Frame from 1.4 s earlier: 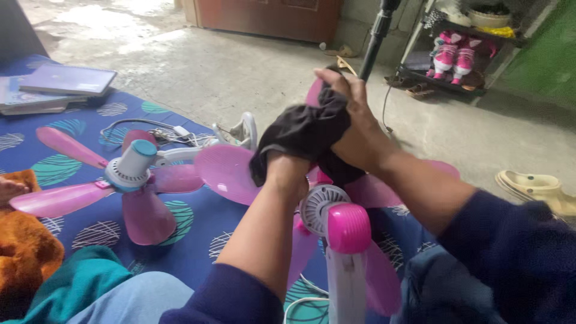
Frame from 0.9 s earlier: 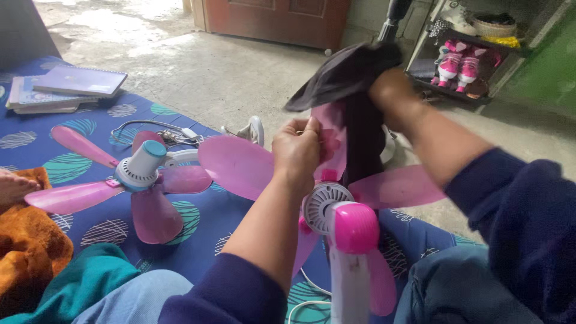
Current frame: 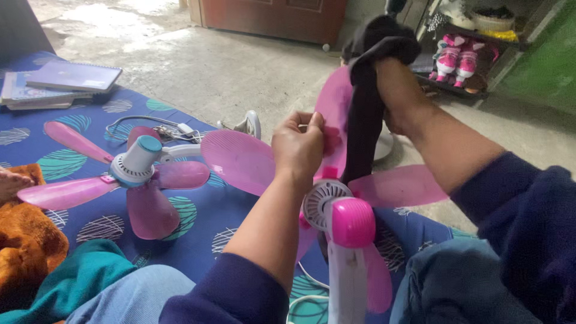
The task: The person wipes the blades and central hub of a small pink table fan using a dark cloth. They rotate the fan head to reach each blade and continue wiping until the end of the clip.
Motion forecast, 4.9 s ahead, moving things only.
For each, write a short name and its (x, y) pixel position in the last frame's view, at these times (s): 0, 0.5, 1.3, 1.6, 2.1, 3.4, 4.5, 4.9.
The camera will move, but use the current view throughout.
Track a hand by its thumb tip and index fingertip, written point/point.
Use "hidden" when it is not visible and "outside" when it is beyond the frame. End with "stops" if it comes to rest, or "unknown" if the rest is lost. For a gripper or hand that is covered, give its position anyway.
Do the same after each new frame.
pink fan with pink motor cap: (331, 207) (328, 204) (336, 204) (324, 202) (350, 210) (334, 212) (337, 216) (332, 207)
dark cloth: (371, 86) (351, 90) (377, 90) (424, 76) (384, 92) (377, 111) (379, 113) (366, 141)
left hand: (321, 115)/(325, 122) (323, 114)/(326, 121) (326, 111)/(330, 119) (319, 106)/(325, 114) (343, 106)/(343, 112) (344, 125)/(340, 129) (339, 120)/(341, 130) (334, 112)/(338, 119)
right hand: (360, 61)/(349, 64) (347, 86)/(336, 74) (382, 66)/(376, 64) (451, 36)/(423, 46) (380, 69)/(375, 61) (377, 92)/(375, 83) (379, 96)/(372, 94) (367, 144)/(356, 146)

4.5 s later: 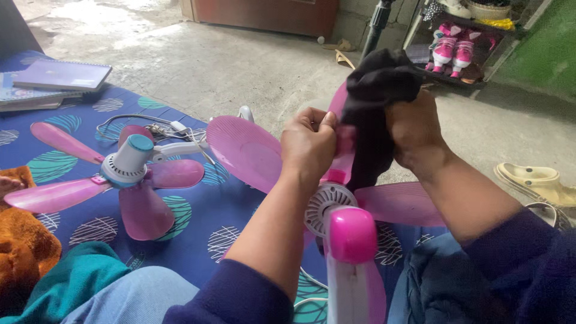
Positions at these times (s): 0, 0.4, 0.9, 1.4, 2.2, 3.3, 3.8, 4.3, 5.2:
pink fan with pink motor cap: (333, 212) (328, 203) (331, 198) (341, 195) (340, 203) (336, 202) (346, 201) (345, 205) (341, 207)
dark cloth: (374, 106) (362, 135) (384, 129) (388, 132) (364, 137) (359, 132) (395, 112) (377, 96) (401, 95)
left hand: (335, 114)/(336, 124) (329, 106)/(333, 113) (383, 146)/(386, 104) (342, 136)/(335, 102) (331, 156)/(335, 147) (329, 155)/(330, 149) (339, 151)/(338, 148) (345, 152)/(344, 142) (347, 154)/(342, 149)
right hand: (375, 88)/(368, 86) (363, 138)/(352, 140) (372, 139)/(357, 127) (387, 126)/(371, 127) (360, 174)/(353, 134) (363, 158)/(364, 121) (393, 121)/(391, 110) (365, 114)/(393, 80) (399, 82)/(393, 74)

